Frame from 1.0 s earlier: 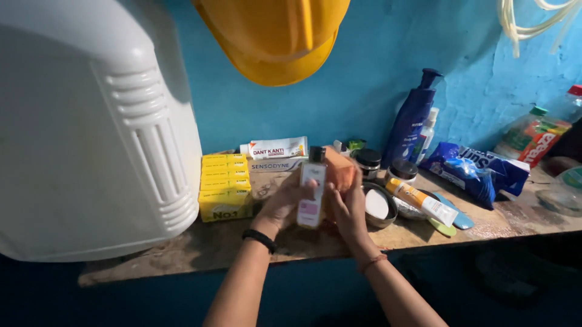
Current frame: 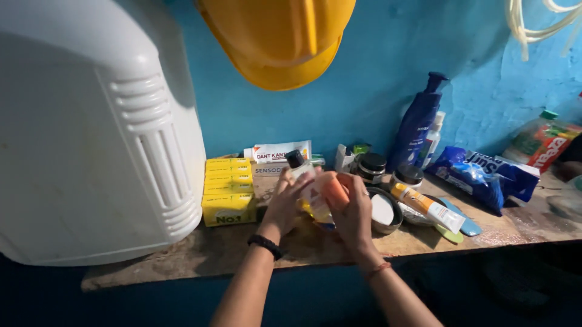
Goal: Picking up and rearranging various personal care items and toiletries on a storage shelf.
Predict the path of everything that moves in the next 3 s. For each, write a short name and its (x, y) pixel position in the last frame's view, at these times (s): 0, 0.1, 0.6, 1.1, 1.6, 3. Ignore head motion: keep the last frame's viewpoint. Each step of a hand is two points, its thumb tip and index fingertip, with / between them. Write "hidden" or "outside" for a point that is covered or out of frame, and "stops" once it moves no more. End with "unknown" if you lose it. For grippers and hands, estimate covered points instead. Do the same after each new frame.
clear bottle with black cap and white label: (309, 189) (309, 186) (299, 171) (305, 180) (306, 178) (292, 171)
orange sponge: (332, 190) (332, 187) (320, 185) (317, 183) (312, 190) (308, 197)
left hand: (313, 178)/(308, 158) (305, 175)/(304, 161) (296, 172)/(306, 167) (300, 171)/(320, 171) (293, 170)/(309, 166) (289, 177)/(292, 159)
right hand: (315, 200)/(336, 175) (329, 194)/(336, 174) (322, 207)/(326, 166) (313, 205)/(326, 168) (321, 203)/(323, 176) (318, 225)/(309, 180)

